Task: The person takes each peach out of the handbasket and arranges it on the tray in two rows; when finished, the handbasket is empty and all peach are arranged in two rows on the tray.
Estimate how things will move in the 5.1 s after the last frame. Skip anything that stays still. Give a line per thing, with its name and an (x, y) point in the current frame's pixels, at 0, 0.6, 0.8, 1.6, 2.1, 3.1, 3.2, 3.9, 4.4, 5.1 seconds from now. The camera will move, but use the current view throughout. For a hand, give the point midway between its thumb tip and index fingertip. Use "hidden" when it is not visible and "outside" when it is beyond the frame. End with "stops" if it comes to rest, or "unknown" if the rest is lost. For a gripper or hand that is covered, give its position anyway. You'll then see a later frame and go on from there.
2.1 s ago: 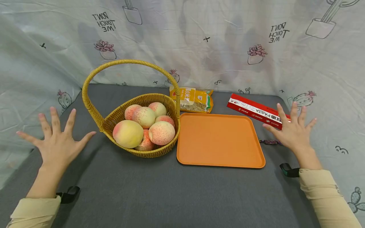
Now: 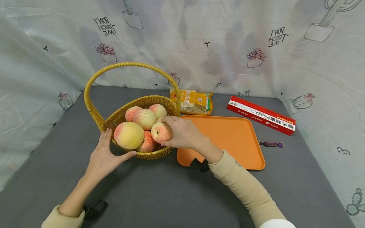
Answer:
pink speckled peach: (162, 132) (167, 128) (168, 126) (188, 119) (195, 116) (189, 119) (188, 118) (187, 117) (189, 130) (192, 126)
right hand: (158, 133) (164, 130) (167, 127) (188, 118) (195, 114) (187, 116) (186, 115) (183, 113) (184, 115) (191, 125)

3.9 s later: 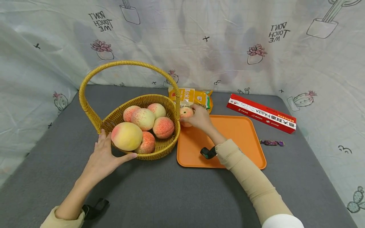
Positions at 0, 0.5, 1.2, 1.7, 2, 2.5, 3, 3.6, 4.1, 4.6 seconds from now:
pink speckled peach: (187, 116) (189, 130) (193, 126) (187, 120) stops
large yellow peach: (127, 136) (127, 136) (127, 136) (127, 136) (127, 136) (127, 136) (126, 136) (134, 137) (151, 123) (182, 106)
right hand: (183, 112) (184, 114) (191, 124) (185, 116) (188, 109) (166, 112) (123, 133) (130, 137) (151, 123) (184, 106)

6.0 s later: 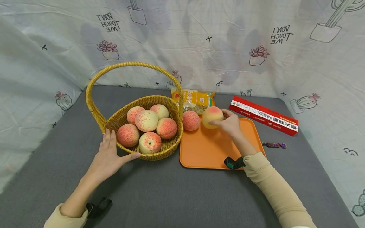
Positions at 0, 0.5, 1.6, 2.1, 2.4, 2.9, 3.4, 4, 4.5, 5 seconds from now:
pink and cream speckled peach: (147, 120) (147, 120) (148, 120) (147, 119) (147, 118) (151, 118) (156, 119) (169, 117) (188, 120) (212, 118)
right hand: (212, 117) (209, 119) (146, 117) (141, 121) (144, 119) (147, 120) (153, 121) (168, 119) (189, 123) (213, 120)

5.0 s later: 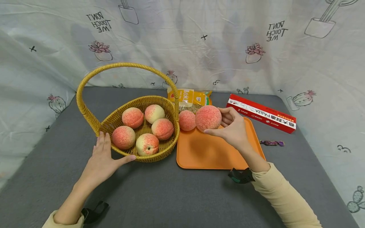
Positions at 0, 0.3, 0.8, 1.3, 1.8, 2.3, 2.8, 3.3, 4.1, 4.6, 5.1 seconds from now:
pink and cream speckled peach: (208, 119) (220, 117) (231, 114) (225, 119) stops
pink and cream creased peach: (163, 129) (163, 129) (163, 129) (163, 129) (163, 129) (163, 129) (160, 129) (158, 127) (175, 124) (187, 123) (204, 123)
right hand: (210, 120) (222, 118) (233, 114) (226, 119) (225, 112) (176, 124) (156, 130) (155, 127) (173, 124) (186, 123) (203, 124)

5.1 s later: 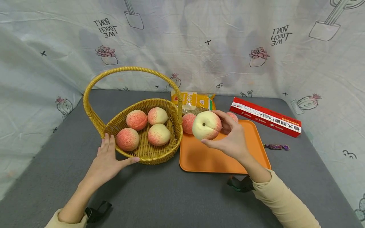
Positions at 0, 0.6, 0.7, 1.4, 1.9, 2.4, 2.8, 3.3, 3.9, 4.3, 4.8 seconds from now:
pink and cream creased peach: (207, 126) (239, 114) (240, 114) (250, 121) stops
red and cream speckled peach: (159, 135) (159, 135) (159, 135) (159, 135) (159, 135) (159, 135) (159, 135) (157, 135) (162, 134) (161, 130) (171, 127)
right hand: (206, 127) (238, 114) (240, 113) (252, 119) (248, 118) (238, 107) (189, 122) (152, 139) (158, 135) (157, 130) (170, 126)

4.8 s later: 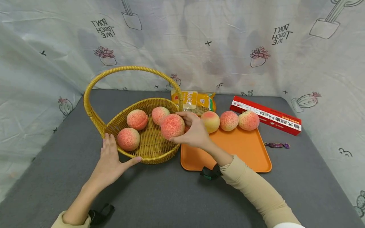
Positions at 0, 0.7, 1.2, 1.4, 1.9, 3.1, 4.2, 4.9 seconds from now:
red and cream speckled peach: (172, 127) (193, 130) (193, 144) (196, 144) (197, 148) (192, 151) stops
pink and cream speckled peach: (161, 115) (161, 115) (161, 115) (161, 115) (161, 115) (161, 116) (151, 116) (148, 126)
right hand: (170, 126) (194, 130) (193, 144) (194, 145) (197, 148) (150, 115) (150, 118) (147, 126)

